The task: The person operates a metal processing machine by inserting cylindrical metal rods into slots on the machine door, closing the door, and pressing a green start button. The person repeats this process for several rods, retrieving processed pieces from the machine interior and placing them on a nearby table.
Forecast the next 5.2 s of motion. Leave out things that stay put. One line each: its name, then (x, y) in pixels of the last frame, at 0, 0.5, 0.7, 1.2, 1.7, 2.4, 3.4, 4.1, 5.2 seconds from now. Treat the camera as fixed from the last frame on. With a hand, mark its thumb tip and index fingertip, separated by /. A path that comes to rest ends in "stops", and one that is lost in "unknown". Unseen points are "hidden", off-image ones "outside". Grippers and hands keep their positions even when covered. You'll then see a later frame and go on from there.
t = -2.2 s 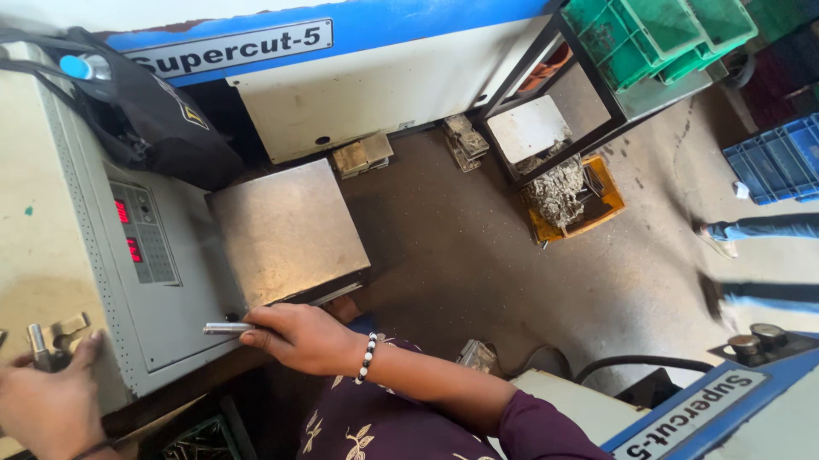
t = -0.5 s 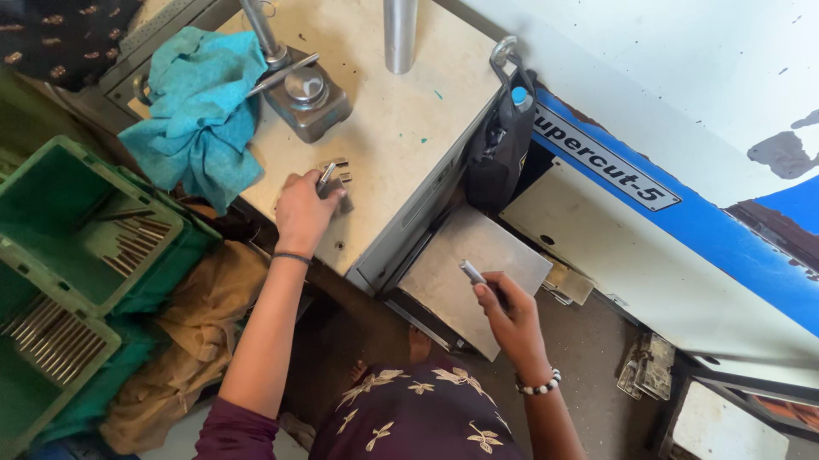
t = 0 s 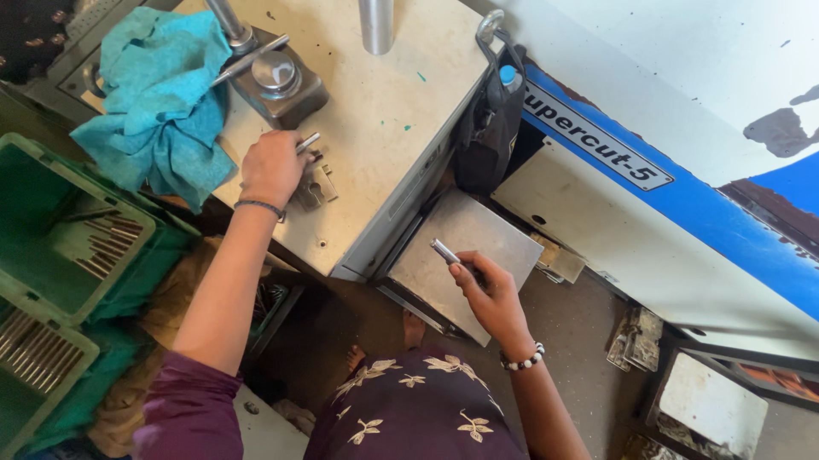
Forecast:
machined steel rod: (450, 257) (417, 223) (397, 184) (421, 193) (455, 224) (459, 241) (603, 414) outside outside
steel rod: (303, 144) (294, 151) (270, 145) (367, 198) (418, 210) (432, 212) hidden (701, 453) outside
U-shaped metal gauge plate: (311, 158) (309, 162) (294, 154) (388, 194) (435, 222) (454, 241) hidden hidden hidden
left hand: (314, 163)/(301, 150) (298, 158)/(279, 152) (297, 152)/(293, 146) (389, 190)/(398, 188) (442, 208)/(451, 209) (458, 221)/(467, 222) (455, 206)/(445, 221) (728, 436)/(712, 458) outside
right hand: (454, 269)/(454, 263) (421, 232)/(420, 227) (406, 199)/(400, 194) (436, 203)/(415, 213) (475, 240)/(455, 244) (475, 258)/(459, 261) (594, 422)/(584, 409) outside outside

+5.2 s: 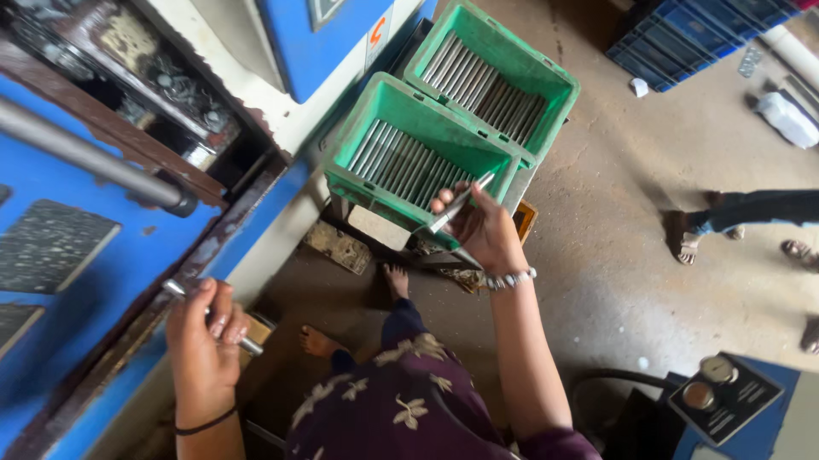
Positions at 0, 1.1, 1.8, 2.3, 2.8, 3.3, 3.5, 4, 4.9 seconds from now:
steel rod: (212, 317) (296, 273) (300, 254) (313, 192) (205, 163) (296, 154) (286, 148) (50, 295) (136, 315)
left hand: (204, 286)/(222, 297) (285, 247)/(294, 250) (289, 244)/(290, 233) (205, 242)/(202, 222) (188, 154)/(171, 140) (189, 150)/(180, 145) (189, 152)/(178, 145) (182, 153)/(167, 149) (144, 144)/(121, 144)
right hand: (479, 188)/(463, 194) (393, 220)/(406, 187) (360, 214)/(351, 200) (337, 196)/(325, 179) (270, 136)/(242, 135) (288, 123)/(270, 114) (271, 113)/(263, 100) (53, 320)/(53, 314) (146, 337)/(121, 325)

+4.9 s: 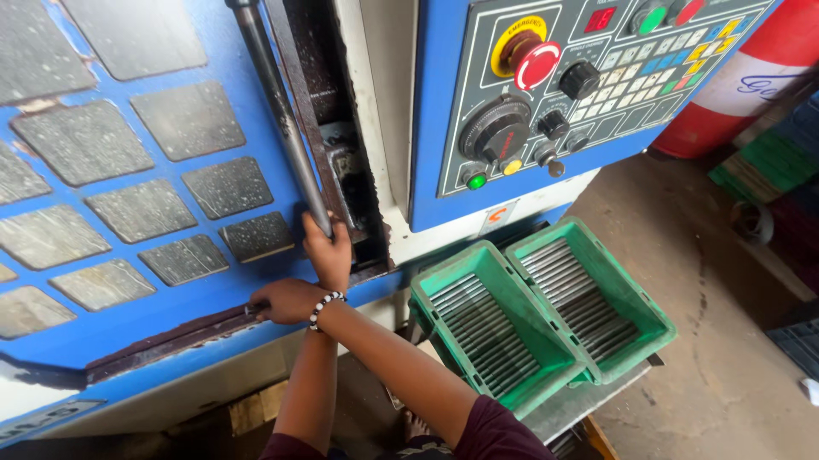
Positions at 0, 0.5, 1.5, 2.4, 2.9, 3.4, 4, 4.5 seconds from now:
steel rod: (256, 308) (256, 313) (252, 297) (264, 240) (256, 251) (267, 247) (274, 248) (272, 251)
left hand: (335, 216)/(326, 211) (341, 217)/(332, 215) (342, 216)/(330, 213) (354, 215)/(338, 207) (357, 221)/(343, 216) (352, 223)/(340, 215) stops
right hand: (250, 325)/(244, 309) (248, 330)/(235, 318) (256, 305)/(244, 291) (253, 254)/(247, 240) (250, 268)/(244, 257) (259, 263)/(256, 255) (264, 258)/(265, 262) (262, 262)/(259, 261)

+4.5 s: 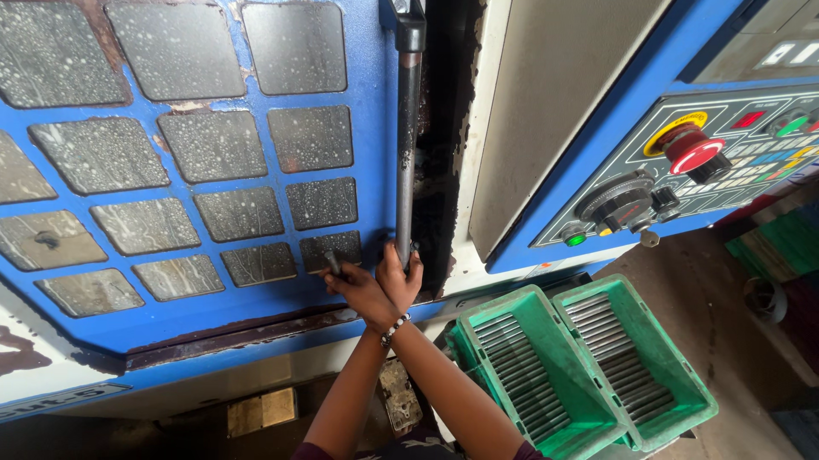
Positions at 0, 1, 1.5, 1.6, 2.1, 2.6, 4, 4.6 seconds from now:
steel rod: (334, 266) (330, 273) (322, 284) stops
right hand: (324, 275)/(319, 273) (319, 284)/(316, 281) (314, 299)/(310, 289) (314, 298)/(311, 291) (311, 298)/(308, 291) stops

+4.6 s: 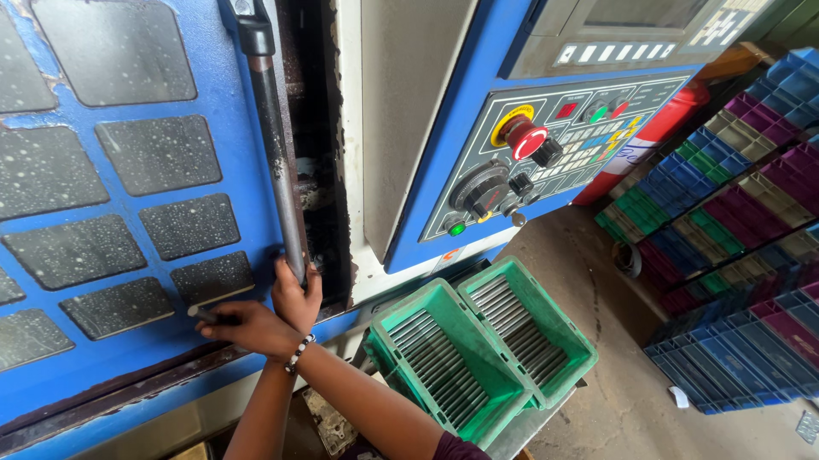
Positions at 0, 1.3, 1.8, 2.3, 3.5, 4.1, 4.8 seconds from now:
right hand: (197, 333)/(191, 324) (198, 338)/(192, 329) (199, 338)/(193, 330) (199, 340)/(195, 333) (199, 334)/(197, 328) (197, 337)/(205, 337) (198, 337)/(203, 336)

